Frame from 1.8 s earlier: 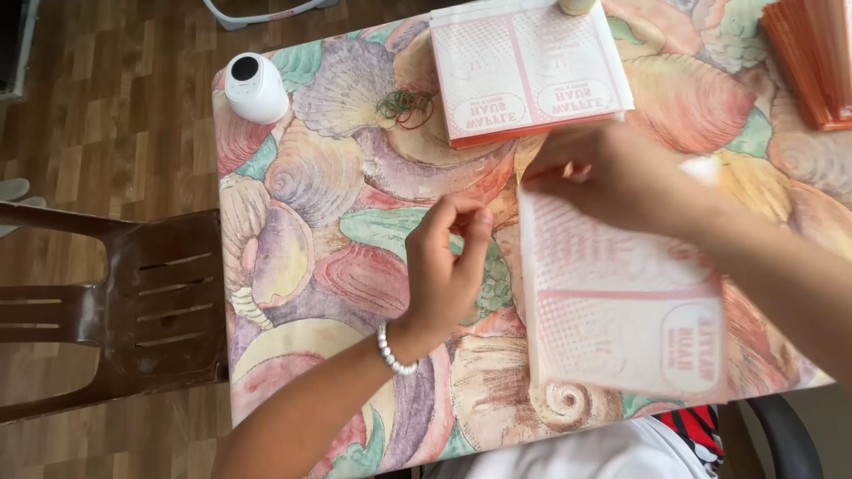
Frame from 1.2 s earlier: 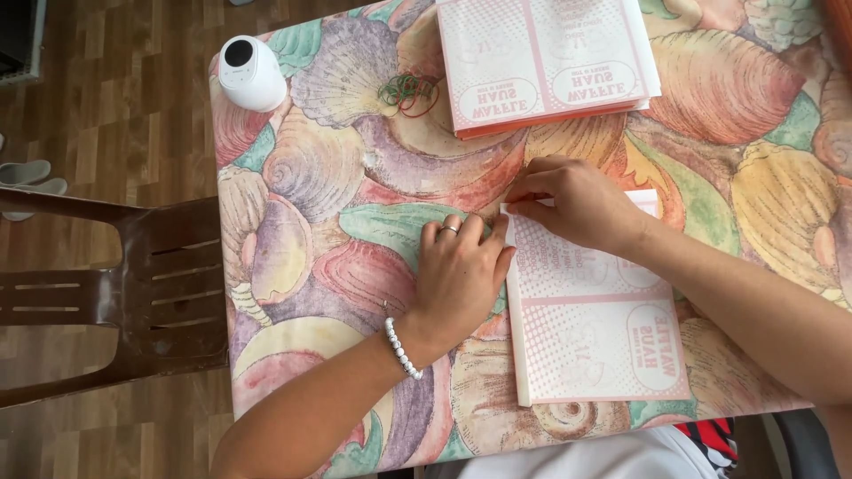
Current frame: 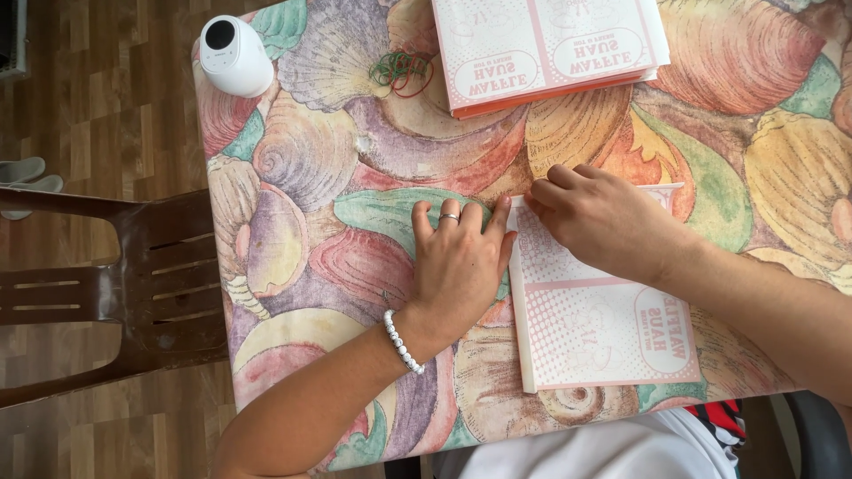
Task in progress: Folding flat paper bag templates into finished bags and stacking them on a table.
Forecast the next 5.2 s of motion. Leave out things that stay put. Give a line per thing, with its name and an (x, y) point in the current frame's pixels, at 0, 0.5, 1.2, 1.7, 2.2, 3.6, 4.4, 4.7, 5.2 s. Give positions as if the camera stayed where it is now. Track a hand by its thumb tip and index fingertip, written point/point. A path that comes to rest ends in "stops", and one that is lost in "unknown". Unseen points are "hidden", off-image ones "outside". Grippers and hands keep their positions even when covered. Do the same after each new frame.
Waffle Haus paper bag template: (603, 286) (604, 287) (609, 291) (610, 287) (611, 286) (609, 285) (606, 282) (601, 286) (631, 184)
left hand: (513, 235)/(507, 200) (514, 235)/(507, 199) (511, 234)/(540, 192) (524, 234)/(548, 199) (521, 233)/(561, 195) (544, 226)/(588, 189) (546, 214)/(539, 204) (541, 209)/(533, 199) (545, 151)/(523, 116)
right hand: (549, 207)/(555, 212) (542, 215)/(542, 211) (639, 206)/(613, 191) (638, 207)/(606, 193) (673, 194)/(625, 187) (659, 204)/(603, 191) (633, 210)/(625, 203) (654, 203)/(635, 195) (674, 180)/(674, 147)

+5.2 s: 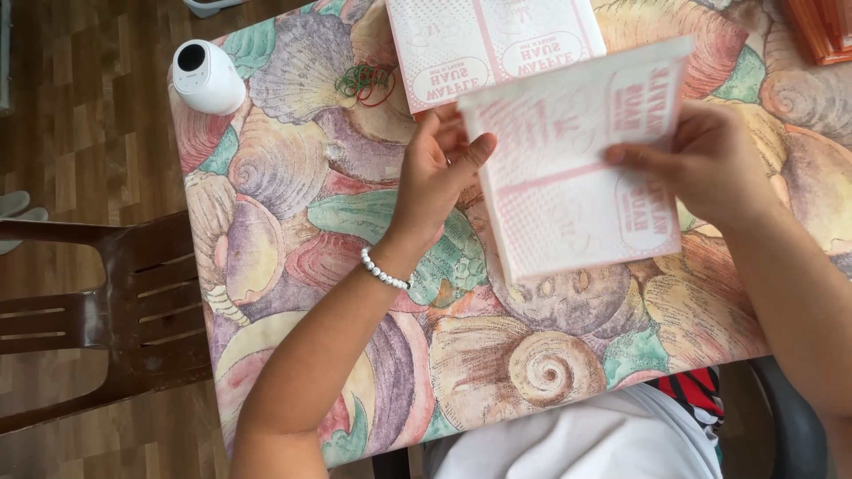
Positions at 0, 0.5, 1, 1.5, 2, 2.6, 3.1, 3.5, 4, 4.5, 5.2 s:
Waffle Haus paper bag template: (579, 168) (599, 151) (569, 187) (549, 233) (586, 192) (576, 201) (533, 211) (524, 226) (551, 202) (576, 231) (569, 171)
left hand: (492, 140)/(473, 110) (503, 170)/(512, 159) (479, 144)/(470, 139) (526, 180)/(536, 169) (527, 181)/(519, 158) (523, 182)/(520, 166) (504, 193)/(506, 174) (499, 195)/(496, 191) (504, 193)/(503, 178) (503, 179)/(505, 168) (484, 183)/(480, 180)
right hand: (615, 160)/(614, 131) (641, 146)/(644, 114) (650, 153)/(621, 160) (531, 224)/(521, 123) (587, 183)/(591, 149) (624, 191)/(658, 83) (578, 244)/(582, 185) (590, 276)/(578, 214) (626, 169)/(639, 157) (581, 130)/(585, 124) (526, 216)/(547, 218)

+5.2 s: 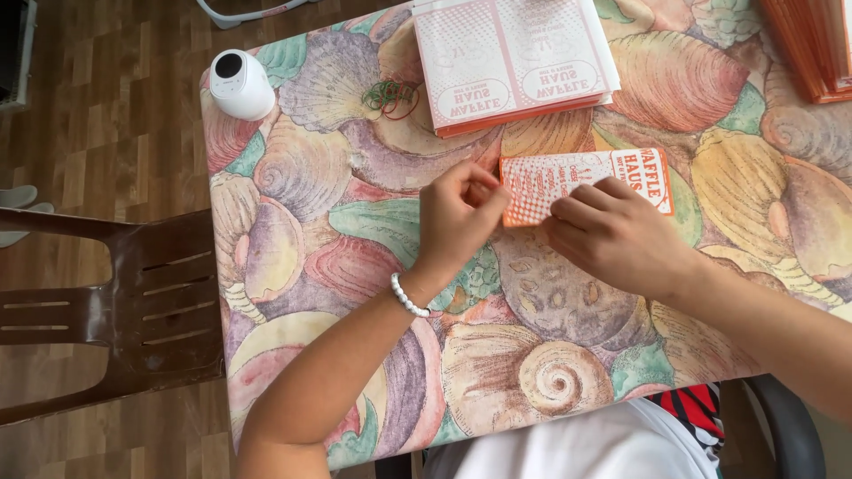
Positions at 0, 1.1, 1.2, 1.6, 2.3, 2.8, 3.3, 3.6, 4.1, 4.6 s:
Waffle Haus paper bag template: (586, 186) (588, 190) (588, 189) (586, 190) (585, 182) (588, 186) (584, 193) (575, 195) (589, 185) (603, 180)
left hand: (504, 194)/(500, 192) (541, 231)/(542, 178) (541, 231)/(542, 178) (542, 232)/(542, 177) (541, 234)/(541, 177) (543, 231)/(540, 174) (541, 237)/(537, 175) (539, 237)/(536, 178) (535, 237)/(536, 180) (539, 234)/(550, 164)
right hand: (544, 227)/(563, 230) (636, 238)/(607, 228) (656, 231)/(622, 223) (622, 213)/(613, 211) (669, 145)/(650, 146) (640, 235)/(625, 227) (656, 227)/(644, 227) (587, 181)/(564, 168) (624, 152)/(606, 140) (579, 153)/(578, 146)

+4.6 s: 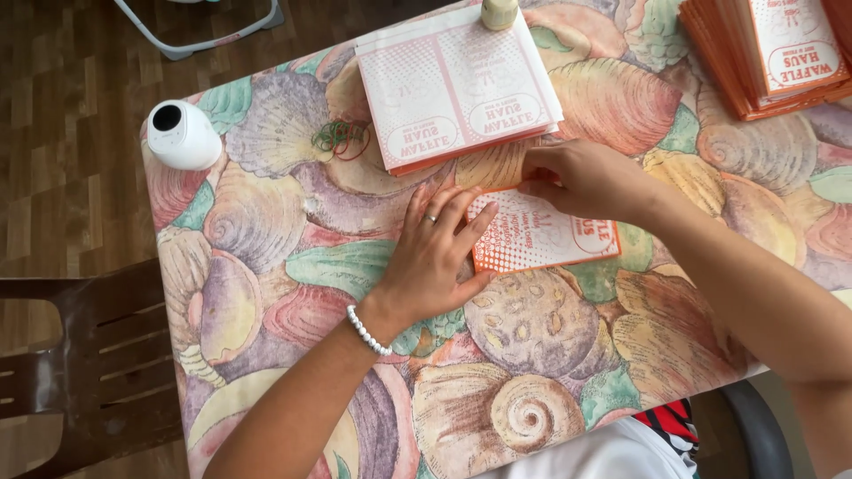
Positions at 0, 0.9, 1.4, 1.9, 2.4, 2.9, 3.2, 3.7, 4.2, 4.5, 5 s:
Waffle Haus paper bag template: (546, 226) outside (775, 17) stops
Waffle Haus paper bag template: (457, 87) (457, 87) (459, 71) (463, 76) (462, 75) (466, 73) (464, 72) (464, 71) stops
left hand: (494, 274)/(497, 206) (447, 183)/(435, 149) (418, 138)/(419, 132) (408, 124)/(387, 109) (408, 123)/(386, 125) (399, 125)/(392, 118) (400, 127)/(392, 114) (402, 124)/(388, 106) (406, 130)/(400, 127) (398, 119)/(398, 116) (436, 146)/(435, 122)
right hand: (527, 189)/(526, 181) outside (435, 138)/(434, 132) (433, 130)/(435, 128) (438, 134)/(446, 123) (445, 112)/(445, 112) (437, 132)/(436, 124) (433, 128)/(439, 122) (441, 110)/(454, 111) (432, 116)/(440, 116) (451, 109)/(440, 77)

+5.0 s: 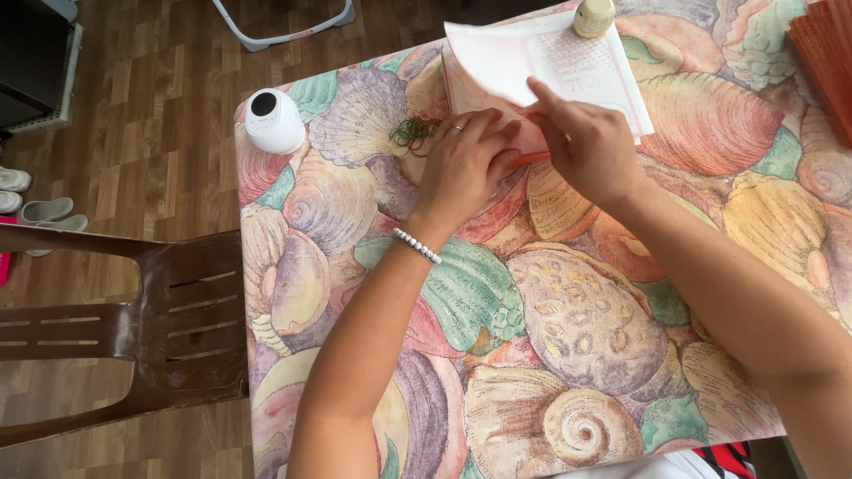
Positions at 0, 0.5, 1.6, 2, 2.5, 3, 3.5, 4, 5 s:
Waffle Haus paper bag template: (549, 73) (521, 89) (536, 130) (529, 135) (534, 134) (568, 143) (600, 154) (615, 160) (607, 162)
left hand: (517, 151)/(518, 127) (486, 142)/(469, 147) (580, 95)/(566, 84) (479, 121)/(487, 111) (504, 66)/(534, 60) (434, 79)/(500, 60) (523, 161)/(504, 129) (503, 161)/(512, 162) (508, 167)/(508, 146)
right hand: (536, 116)/(532, 84) (528, 157)/(510, 149) (550, 213)/(547, 152) (599, 33)/(601, 20) (612, 46)/(624, 36) (614, 118)/(637, 104) (665, 165)/(680, 139) (682, 165)/(708, 136) (700, 175)/(756, 82)

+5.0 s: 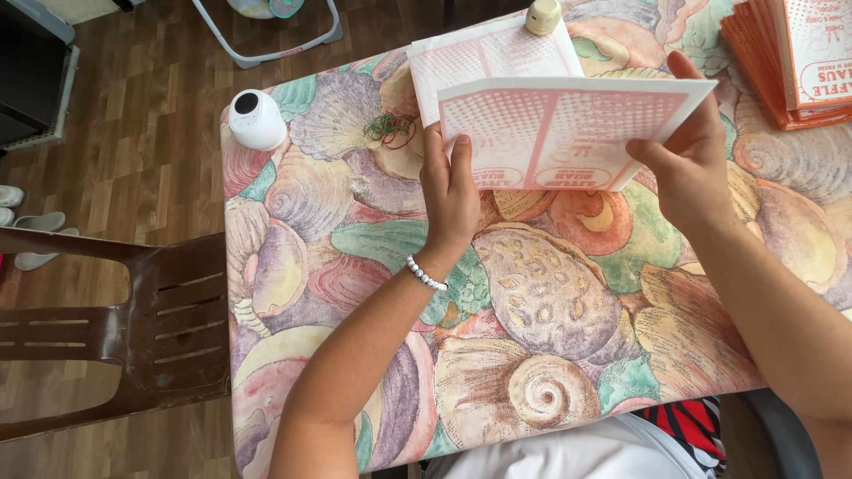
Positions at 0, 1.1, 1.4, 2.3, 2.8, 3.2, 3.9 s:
Waffle Haus paper bag template: (549, 133) (551, 135) (548, 138) (549, 133) (551, 132) (538, 135) (555, 283)
left hand: (461, 139)/(461, 121) (461, 142)/(465, 134) (462, 149)/(467, 142) (460, 150)/(463, 162) (465, 150)/(468, 157) (460, 152)/(465, 149) (466, 216)/(470, 208)
right hand: (632, 143)/(671, 59) (616, 137)/(642, 90) (610, 143)/(633, 86) (602, 148)/(608, 140) (619, 107)/(736, 32) (502, 84)/(527, 87) (514, 215)/(520, 217)

